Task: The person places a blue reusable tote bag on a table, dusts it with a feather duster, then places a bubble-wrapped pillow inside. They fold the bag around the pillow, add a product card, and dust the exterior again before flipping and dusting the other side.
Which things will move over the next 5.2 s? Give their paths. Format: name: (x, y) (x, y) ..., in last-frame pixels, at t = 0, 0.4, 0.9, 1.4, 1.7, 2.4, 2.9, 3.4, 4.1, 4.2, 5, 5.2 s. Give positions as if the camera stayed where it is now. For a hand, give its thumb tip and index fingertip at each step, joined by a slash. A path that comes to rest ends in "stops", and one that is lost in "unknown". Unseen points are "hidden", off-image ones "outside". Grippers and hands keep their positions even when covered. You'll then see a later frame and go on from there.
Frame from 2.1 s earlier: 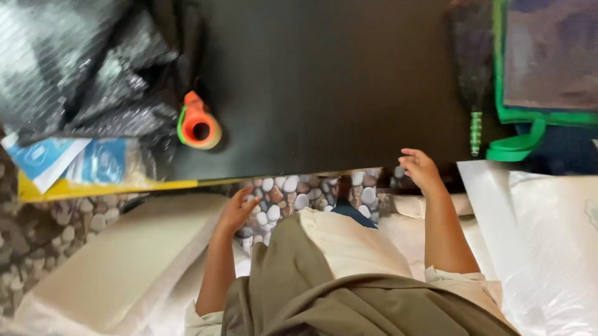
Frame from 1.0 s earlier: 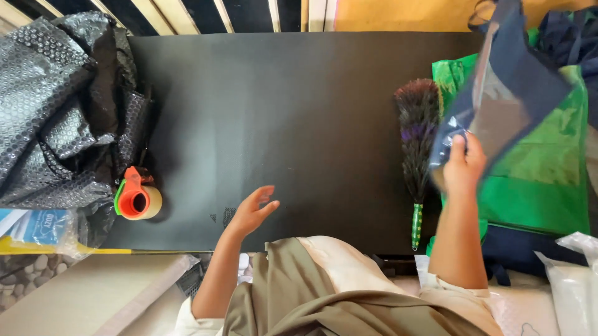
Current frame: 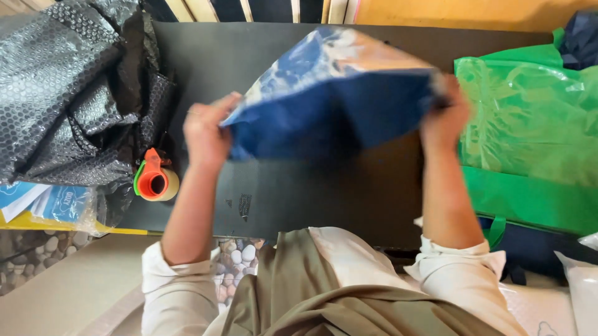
blue tote bag with clear window: (327, 93) (270, 115) (299, 130) stops
feather duster with green handle: (443, 135) (443, 135) (443, 135) (429, 143) (403, 96) (201, 66) (205, 60) (210, 70) (265, 92) (242, 139) (300, 112) (327, 93)
left hand: (227, 119)/(239, 97) (195, 162)/(207, 154) (243, 207)/(235, 178) (243, 199)/(205, 174) (243, 200)/(204, 173) (236, 194)/(199, 172) (236, 195)/(201, 175) (236, 194)/(200, 174) (236, 197)/(210, 166) stops
right hand: (441, 83)/(431, 84) (423, 146)/(418, 149) (392, 203)/(376, 176) (421, 207)/(445, 194) (410, 172)/(422, 161) (291, 126)/(291, 119) (291, 125)/(291, 117) (294, 132)/(294, 125) (342, 157)/(343, 147) (342, 177)/(340, 167) (362, 164)/(365, 157) (371, 159)/(374, 155)

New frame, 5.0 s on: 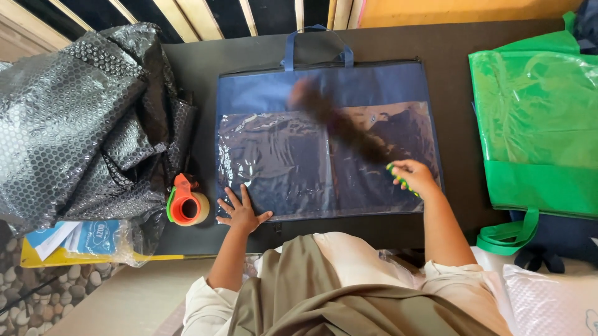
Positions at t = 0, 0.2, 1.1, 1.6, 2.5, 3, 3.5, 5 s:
blue tote bag with clear window: (327, 141) (327, 141) (327, 141) (327, 141) (327, 141) (340, 160) (340, 137) (340, 164)
feather duster with green handle: (348, 133) (372, 112) (391, 172) (366, 199) (536, 147) stops
left hand: (271, 214)/(241, 186) (271, 213)/(241, 186) (271, 213)/(241, 186) (271, 213)/(242, 186) (247, 199)/(222, 192) (213, 192)/(204, 172) (104, 201)/(91, 178) (236, 204)/(227, 204)
right hand: (393, 170)/(394, 162) (403, 164)/(403, 160) (441, 210)/(441, 203) (427, 223)/(425, 211) (434, 202)/(452, 188) (499, 183)/(504, 173) outside (442, 210)/(447, 201)

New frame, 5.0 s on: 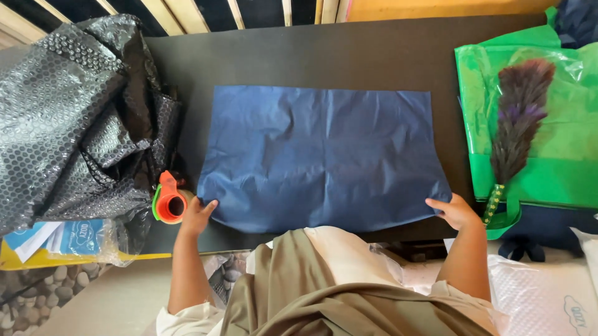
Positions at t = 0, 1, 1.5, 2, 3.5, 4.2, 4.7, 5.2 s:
blue tote bag with clear window: (324, 157) (323, 152) (326, 103) (317, 121) (313, 127) stops
feather duster with green handle: (514, 135) (514, 135) (514, 135) (514, 135) (248, 126) (265, 168) (292, 185) (331, 120)
left hand: (220, 199)/(211, 199) (218, 189)/(208, 183) (153, 120)/(128, 108) (213, 181)/(200, 175) (259, 199)/(217, 185) (259, 198)/(221, 189) (257, 204)/(216, 186) unknown
right hand: (425, 201)/(430, 192) (416, 168)/(429, 159) (507, 93)/(510, 80) (428, 163)/(428, 157) (317, 154)/(314, 142) (325, 161)/(323, 154) (360, 186)/(354, 175) (386, 168)/(385, 160)

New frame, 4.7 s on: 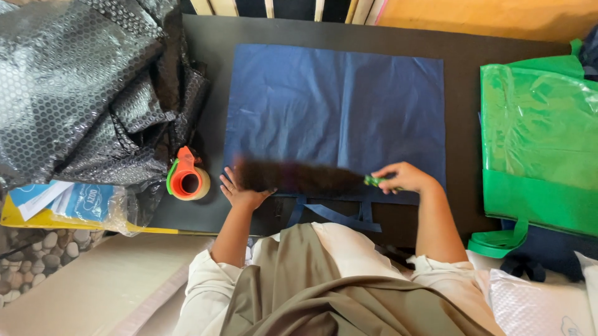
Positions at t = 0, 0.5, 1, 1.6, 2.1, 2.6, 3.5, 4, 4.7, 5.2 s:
blue tote bag with clear window: (339, 125) (339, 125) (339, 125) (339, 125) (339, 125) (339, 125) (338, 125) (338, 125) (310, 122) (347, 122)
feather duster with green handle: (313, 178) (360, 119) (393, 110) (372, 124) (451, 132) (447, 129) (561, 150) (552, 160) stops
right hand: (380, 187)/(375, 177) (406, 174)/(406, 166) (419, 171)/(421, 163) (416, 184)/(416, 174) (456, 193)/(460, 188) (461, 189)/(463, 183) (531, 205)/(543, 205) (431, 181)/(446, 175) (341, 189)/(371, 172) (433, 153)/(446, 150)

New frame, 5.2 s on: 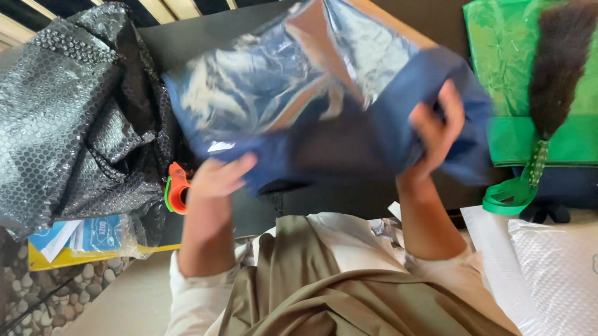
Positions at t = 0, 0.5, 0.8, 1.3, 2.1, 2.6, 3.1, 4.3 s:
blue tote bag with clear window: (322, 98) (330, 119) (308, 98) (314, 81) (348, 109) stops
white pillow in clear plastic wrap: (136, 299) (136, 299) (136, 299) (136, 299) (136, 299) (136, 299) (126, 319) (184, 194)
left hand: (246, 180)/(254, 154) (234, 182)/(232, 177) (231, 178)/(223, 175) (227, 154)/(210, 145) (287, 195)/(271, 180) (177, 332)/outside outside (181, 286)/(201, 257)
right hand: (409, 111)/(421, 105) (360, 197)/(358, 193) (375, 196)/(370, 170) (366, 159)/(363, 139) (351, 162)/(356, 140) (288, 219)/(270, 207) (194, 315)/(164, 307) (295, 214)/(265, 162)

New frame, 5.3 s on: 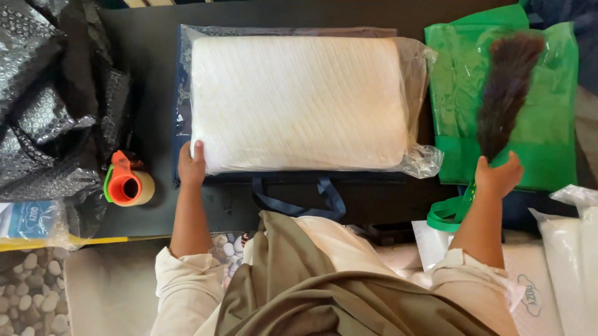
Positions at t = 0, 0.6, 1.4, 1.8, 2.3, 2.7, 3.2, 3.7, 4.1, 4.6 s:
feather duster with green handle: (500, 107) (327, 66) (255, 92) (237, 135) (283, 140) (336, 74) (349, 66) (359, 66) (359, 123) (364, 137)
left hand: (198, 143)/(192, 142) (221, 151)/(192, 140) (240, 145)/(191, 126) (242, 153)/(199, 138) (240, 153)/(196, 131) (241, 150)/(194, 127) (241, 149)/(194, 126) (257, 142)/(228, 113) stops
right hand: (485, 156)/(513, 153) (367, 135)/(367, 117) (317, 119)/(311, 112) (309, 138)/(303, 131) (358, 153)/(353, 140) (374, 133)/(375, 117) (380, 124)/(379, 109) (389, 124)/(390, 110) (415, 166)/(409, 153) (419, 181)/(414, 168)

